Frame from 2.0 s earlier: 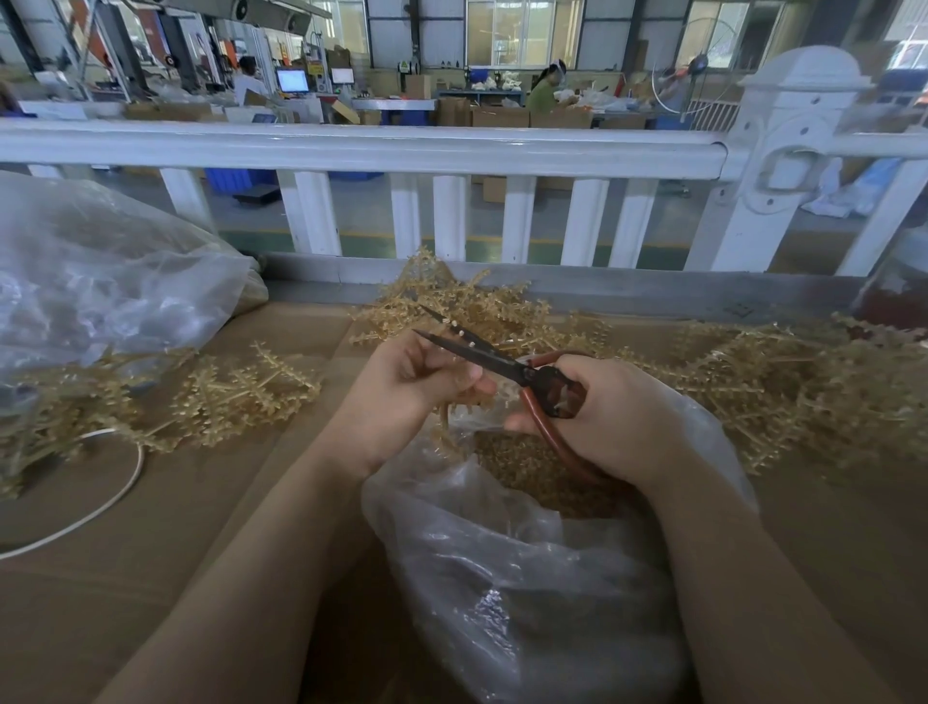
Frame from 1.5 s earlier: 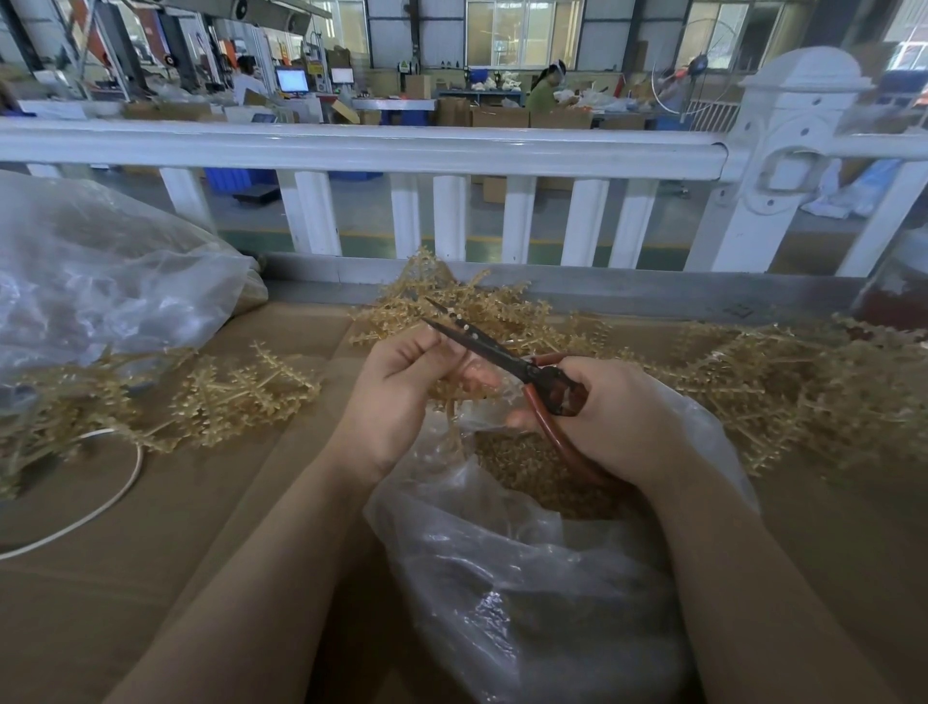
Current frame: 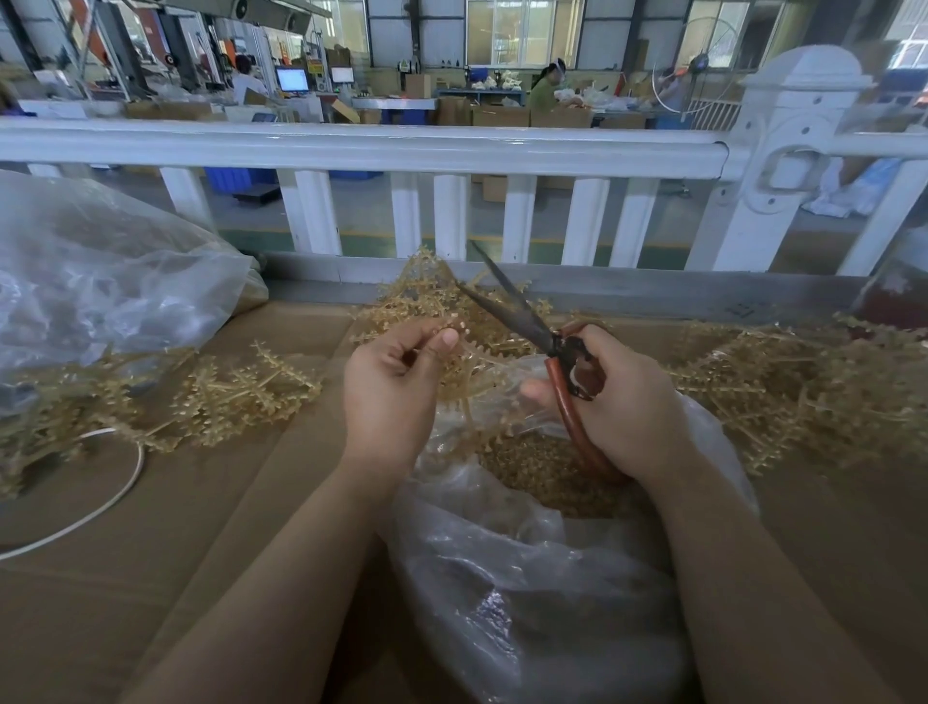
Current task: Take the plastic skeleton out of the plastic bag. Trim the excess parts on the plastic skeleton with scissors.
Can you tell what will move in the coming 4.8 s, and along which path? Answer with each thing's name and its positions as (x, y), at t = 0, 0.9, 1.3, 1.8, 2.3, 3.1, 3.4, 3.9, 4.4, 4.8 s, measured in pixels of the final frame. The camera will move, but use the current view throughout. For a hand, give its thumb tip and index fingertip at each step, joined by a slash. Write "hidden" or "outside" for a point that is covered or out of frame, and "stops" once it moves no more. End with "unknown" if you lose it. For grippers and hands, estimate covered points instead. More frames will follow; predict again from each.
red-handled scissors: (557, 348) (536, 365) (536, 366) (534, 367) (530, 372) (533, 366) (541, 347) (540, 350) (645, 295) (603, 313)
gold plastic branch skeleton: (467, 380) (487, 400) (486, 400) (483, 397) (480, 396) (481, 393) (489, 385) (509, 382) (543, 324) (512, 339)
left hand: (445, 331)/(455, 333) (464, 342)/(485, 358) (464, 337)/(485, 351) (464, 339)/(485, 349) (465, 356)/(479, 371) (465, 349)/(484, 358) (471, 350)/(484, 345) (500, 361)/(516, 348) (508, 353)/(460, 336) (523, 384)/(528, 374)
right hand: (521, 383)/(550, 365) (512, 397)/(539, 382) (508, 399)/(533, 383) (507, 399)/(538, 386) (507, 402)/(536, 394) (506, 399)/(527, 371) (505, 391)/(522, 382) (513, 393)/(518, 389) (583, 332)/(582, 338) (547, 349)/(555, 353)

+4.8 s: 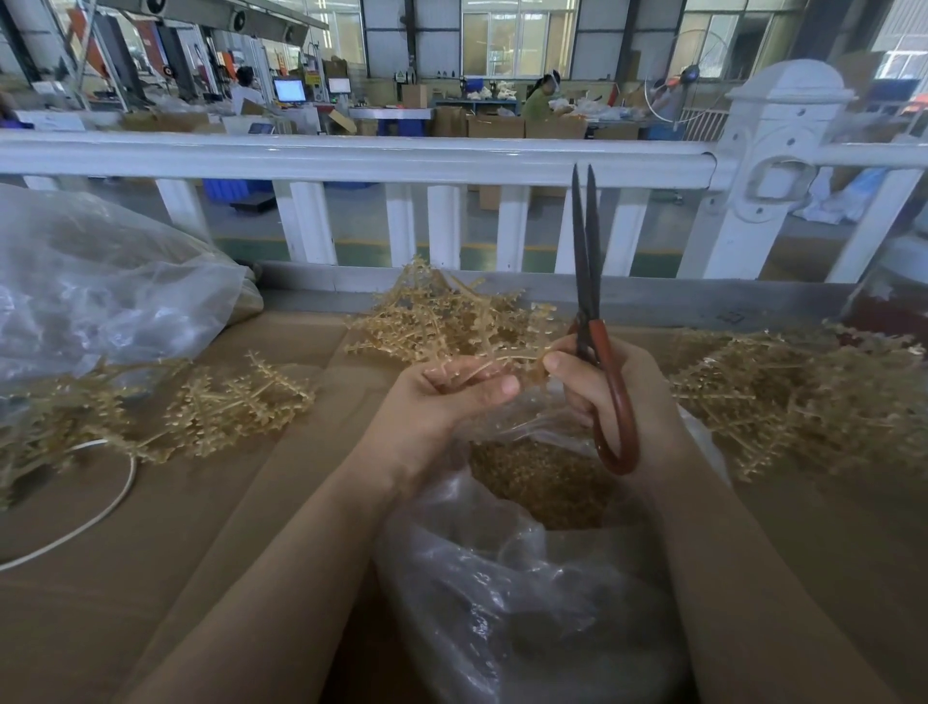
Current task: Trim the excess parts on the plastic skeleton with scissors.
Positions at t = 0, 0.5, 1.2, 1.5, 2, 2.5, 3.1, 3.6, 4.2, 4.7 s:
red-handled scissors: (592, 322) (571, 325) (524, 374) (523, 374) (521, 374) (522, 375) (523, 375) (526, 372) (529, 360) (537, 346)
gold plastic branch skeleton: (503, 348) (499, 351) (439, 331) (438, 330) (435, 333) (430, 332) (430, 332) (435, 332) (452, 343) (479, 340)
left hand: (513, 393)/(519, 382) (500, 383)/(509, 395) (443, 342)/(452, 340) (445, 343)/(453, 342) (445, 341)/(454, 344) (450, 350)/(448, 353) (450, 348)/(449, 346) (460, 353)/(467, 359) (471, 370)/(471, 368) (487, 368)/(490, 377)
right hand: (538, 358)/(545, 362) (530, 362)/(536, 365) (490, 411)/(516, 381) (485, 407)/(520, 385) (492, 404)/(520, 392) (494, 407)/(528, 395) (495, 405)/(529, 397) (496, 398)/(535, 384) (496, 391)/(520, 392) (510, 389)/(523, 386)

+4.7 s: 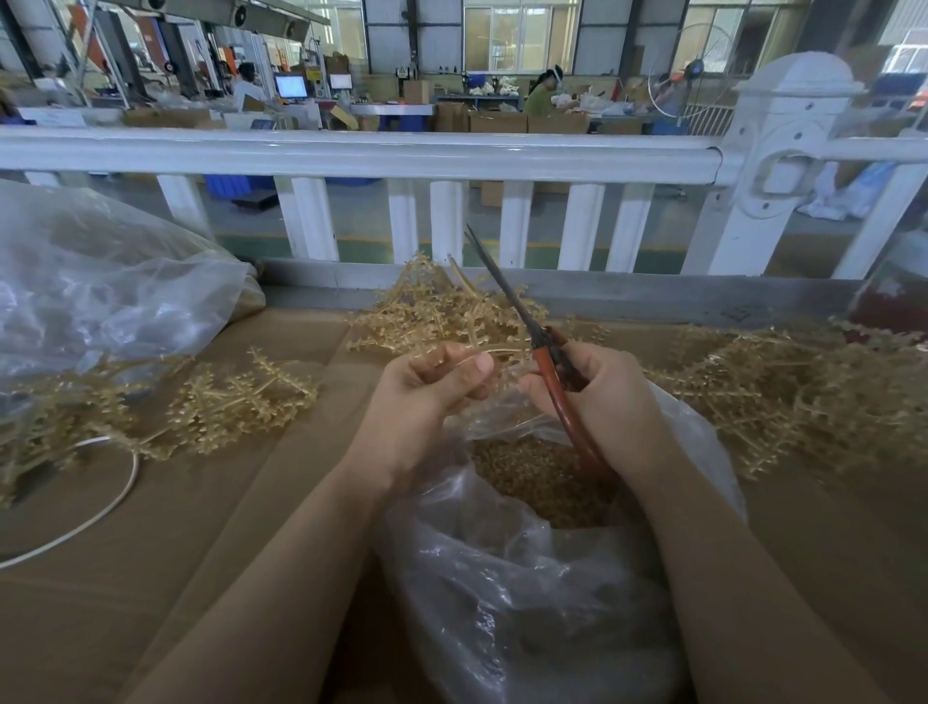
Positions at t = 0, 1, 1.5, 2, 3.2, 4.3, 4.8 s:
red-handled scissors: (541, 343) (529, 382) (524, 371) (519, 376) (555, 338) (535, 346) (528, 357)
gold plastic branch skeleton: (483, 337) (438, 333) (469, 319) (460, 324) (496, 343) (489, 357) (460, 343)
left hand: (491, 365)/(494, 374) (414, 333)/(431, 330) (458, 349)/(475, 358) (459, 356)/(469, 370) (490, 371)/(504, 378) (506, 394)/(522, 402) (440, 348)/(444, 351)
right hand: (514, 386)/(527, 383) (499, 412)/(544, 411) (490, 405)/(527, 389) (491, 405)/(534, 405) (518, 378)/(524, 375) (508, 390)/(510, 392) (493, 393)/(510, 367)

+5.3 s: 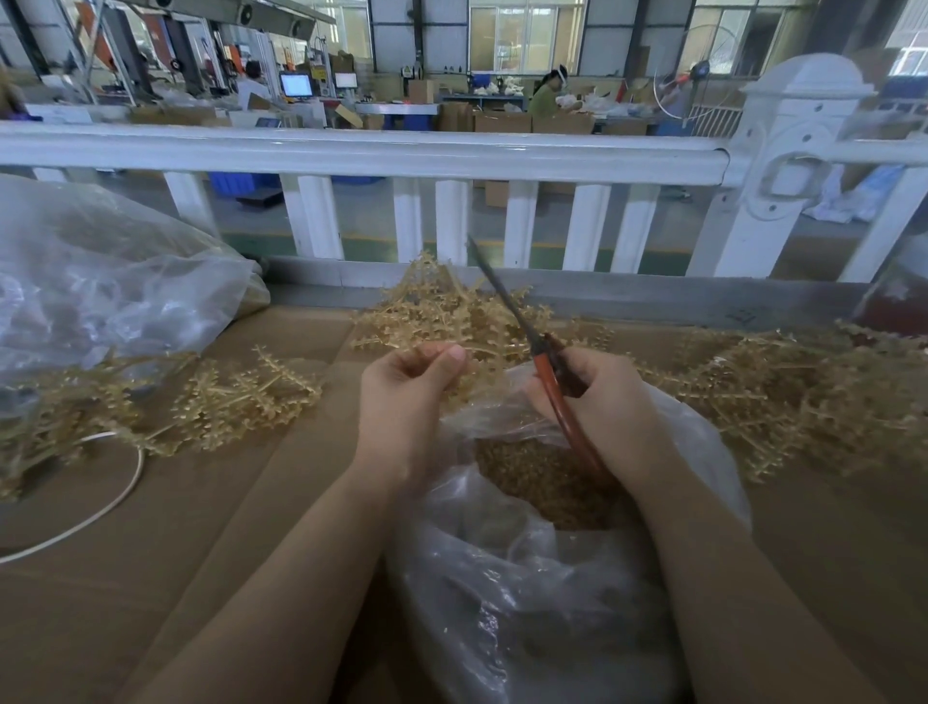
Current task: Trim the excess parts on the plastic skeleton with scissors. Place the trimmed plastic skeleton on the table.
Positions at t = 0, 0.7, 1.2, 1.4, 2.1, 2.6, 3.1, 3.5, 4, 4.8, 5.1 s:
red-handled scissors: (539, 348) (543, 343) (535, 350) (530, 351) (524, 373) (522, 372) (522, 372) (523, 375) stops
gold plastic branch skeleton: (481, 344) (497, 353) (494, 355) (477, 351) (463, 345) (460, 346) (461, 349) (462, 350) (464, 351) (468, 356) (468, 359)
left hand: (456, 354)/(463, 361) (508, 390)/(516, 394) (507, 380)/(511, 376) (481, 363)/(484, 367) (469, 365)/(473, 359) (469, 359)/(474, 355) (470, 360)/(477, 356) (471, 348)/(469, 372) (465, 350)/(469, 369) (469, 355)/(477, 365) (468, 358)/(473, 367)
right hand: (514, 382)/(527, 387) (518, 381)/(522, 390) (509, 385)/(505, 368) (500, 379)/(510, 370) (486, 401)/(522, 379) (499, 403)/(539, 403) (492, 410)/(531, 401) (495, 406)/(528, 397) (489, 410)/(541, 414) stops

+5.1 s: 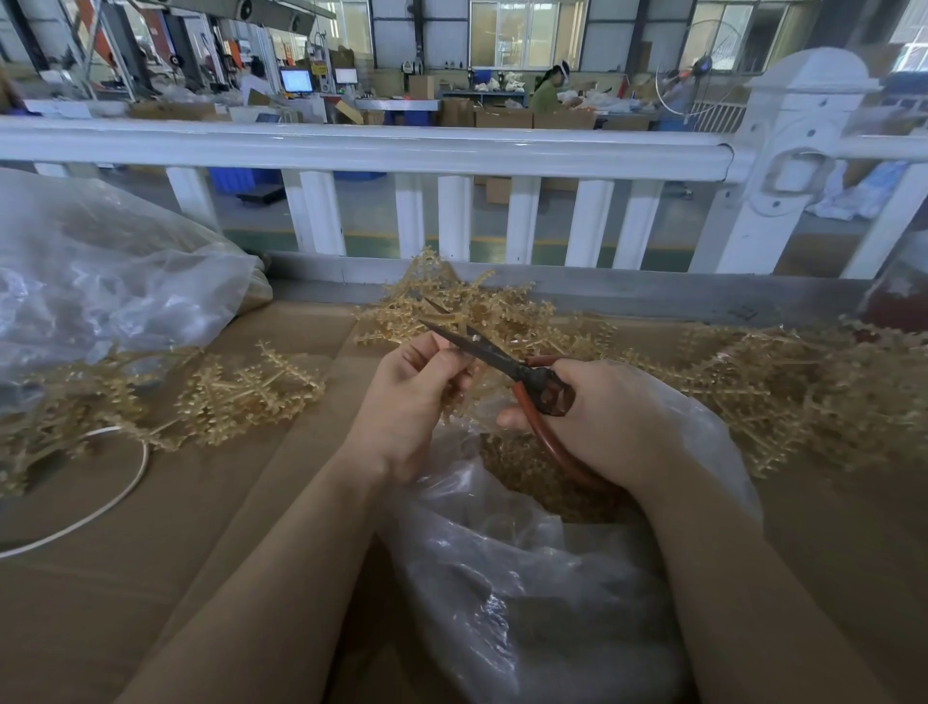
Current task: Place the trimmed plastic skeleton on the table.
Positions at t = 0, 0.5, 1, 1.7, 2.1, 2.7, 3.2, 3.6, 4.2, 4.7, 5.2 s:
red-handled scissors: (526, 376) (529, 373) (527, 371) (526, 370) (547, 346) (558, 330) (624, 301) (593, 302) (526, 366) stops
gold plastic branch skeleton: (471, 354) (476, 363) (473, 363) (467, 359) (467, 356) (491, 366) (535, 331) (512, 329) (458, 346) (460, 344) (462, 339)
left hand: (471, 353)/(477, 362) (472, 364)/(475, 355) (478, 363)/(477, 366) (472, 357)/(470, 361) (448, 343)/(447, 342) (476, 360)/(478, 344) (493, 342)/(503, 386) (482, 354)/(495, 363) (460, 350)/(473, 351) stops
right hand: (492, 410)/(540, 410) (520, 385)/(539, 395) (531, 389)/(543, 388) (529, 389)/(542, 397) (521, 372)/(540, 381) (520, 369)/(529, 367) (569, 341)/(573, 342) (539, 338)/(558, 340) (492, 403)/(529, 372) (510, 395)/(541, 390) (507, 400)/(537, 383)

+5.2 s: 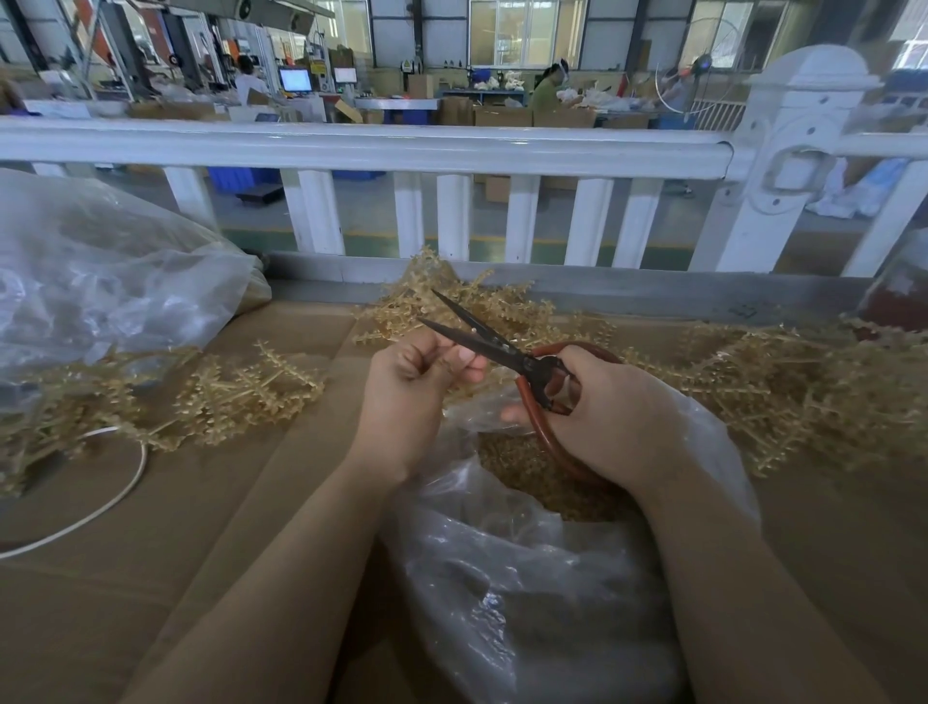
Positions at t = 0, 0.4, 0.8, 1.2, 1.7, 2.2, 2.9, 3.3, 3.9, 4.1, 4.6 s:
red-handled scissors: (531, 366) (529, 364) (529, 355) (539, 338) (541, 347) (527, 366) (526, 365) (527, 366) (528, 365) (528, 365) (530, 351)
gold plastic branch skeleton: (461, 338) (462, 337) (473, 339) (493, 345) (475, 340) (462, 341) (460, 341) (461, 339) (460, 336) (460, 336) (484, 345)
left hand: (461, 352)/(476, 357) (463, 351)/(476, 359) (486, 360)/(493, 362) (519, 389)/(525, 381) (476, 345)/(474, 356) (455, 346)/(459, 352) (457, 342)/(453, 355) (460, 342)/(473, 345) (462, 344)/(462, 361) (465, 344)/(470, 360) (504, 370)/(500, 377)
right hand: (506, 400)/(537, 383) (510, 397)/(543, 391) (502, 391)/(527, 388) (513, 378)/(514, 361) (502, 382)/(528, 366) (496, 402)/(531, 378) (495, 398)/(535, 391) (497, 401)/(535, 394) (498, 398)/(535, 381) (499, 397)/(540, 394) (511, 380)/(525, 387)

